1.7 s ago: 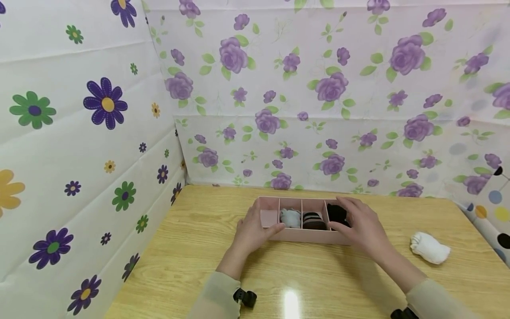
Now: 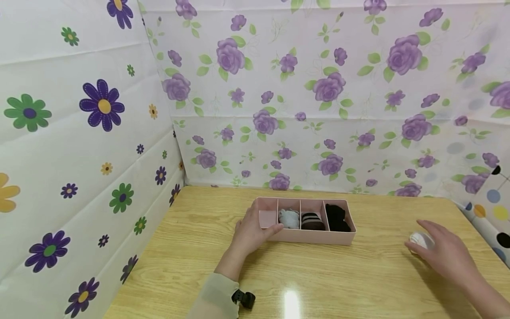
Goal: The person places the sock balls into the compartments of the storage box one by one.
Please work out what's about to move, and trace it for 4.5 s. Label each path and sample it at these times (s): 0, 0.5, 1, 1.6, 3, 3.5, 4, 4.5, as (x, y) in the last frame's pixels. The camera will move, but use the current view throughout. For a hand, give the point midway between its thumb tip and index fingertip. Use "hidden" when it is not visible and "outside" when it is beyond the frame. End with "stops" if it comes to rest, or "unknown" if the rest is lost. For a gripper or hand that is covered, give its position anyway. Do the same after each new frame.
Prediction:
white sock ball: (425, 245) (424, 245) (419, 249) (417, 252) (395, 244) (381, 232) (359, 221) (336, 210)
right hand: (403, 228) (407, 233) (402, 239) (403, 246) (382, 238) (370, 227) (350, 216) (327, 206)

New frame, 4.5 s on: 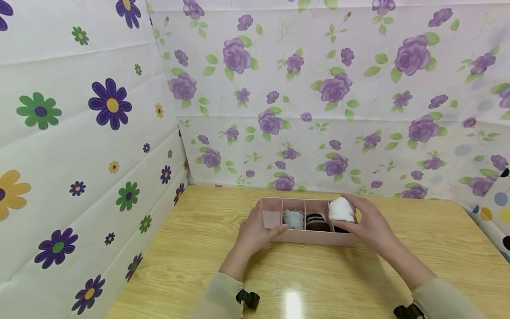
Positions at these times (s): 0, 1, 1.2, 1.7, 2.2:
white sock ball: (341, 211) (297, 203) (290, 203) (281, 204) (271, 220)
right hand: (332, 207) (289, 200) (283, 200) (274, 201) (275, 201)

